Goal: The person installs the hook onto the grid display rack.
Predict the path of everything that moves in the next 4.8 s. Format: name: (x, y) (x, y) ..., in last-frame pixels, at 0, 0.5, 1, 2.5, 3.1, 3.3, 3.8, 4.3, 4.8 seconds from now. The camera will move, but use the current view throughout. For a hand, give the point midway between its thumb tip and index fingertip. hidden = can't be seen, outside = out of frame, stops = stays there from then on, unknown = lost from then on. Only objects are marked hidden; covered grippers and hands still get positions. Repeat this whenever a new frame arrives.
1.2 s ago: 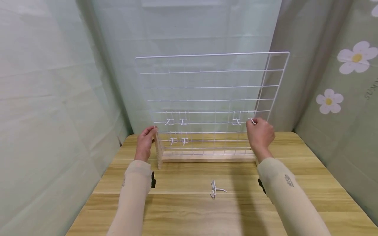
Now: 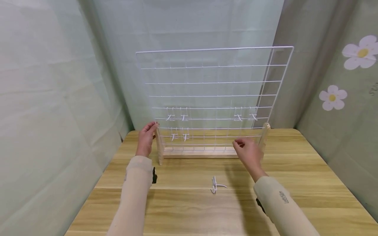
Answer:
white wire hook: (216, 185) (216, 185) (216, 185) (215, 184) (214, 183) (214, 182) (215, 173) (224, 164) (240, 156)
right hand: (228, 142) (224, 151) (221, 165) (210, 187) (209, 185) (209, 183) (210, 174) (218, 167) (234, 159)

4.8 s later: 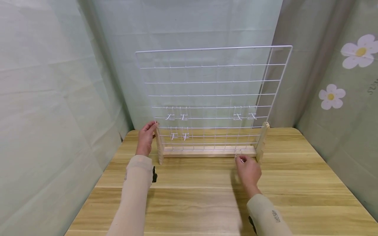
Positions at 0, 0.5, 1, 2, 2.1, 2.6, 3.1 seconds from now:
white wire hook: (239, 155) (248, 141) (250, 132) (248, 131) (247, 132) (245, 135) (245, 135)
right hand: (233, 158) (242, 143) (244, 134) (243, 134) (241, 136) (243, 146) (254, 146)

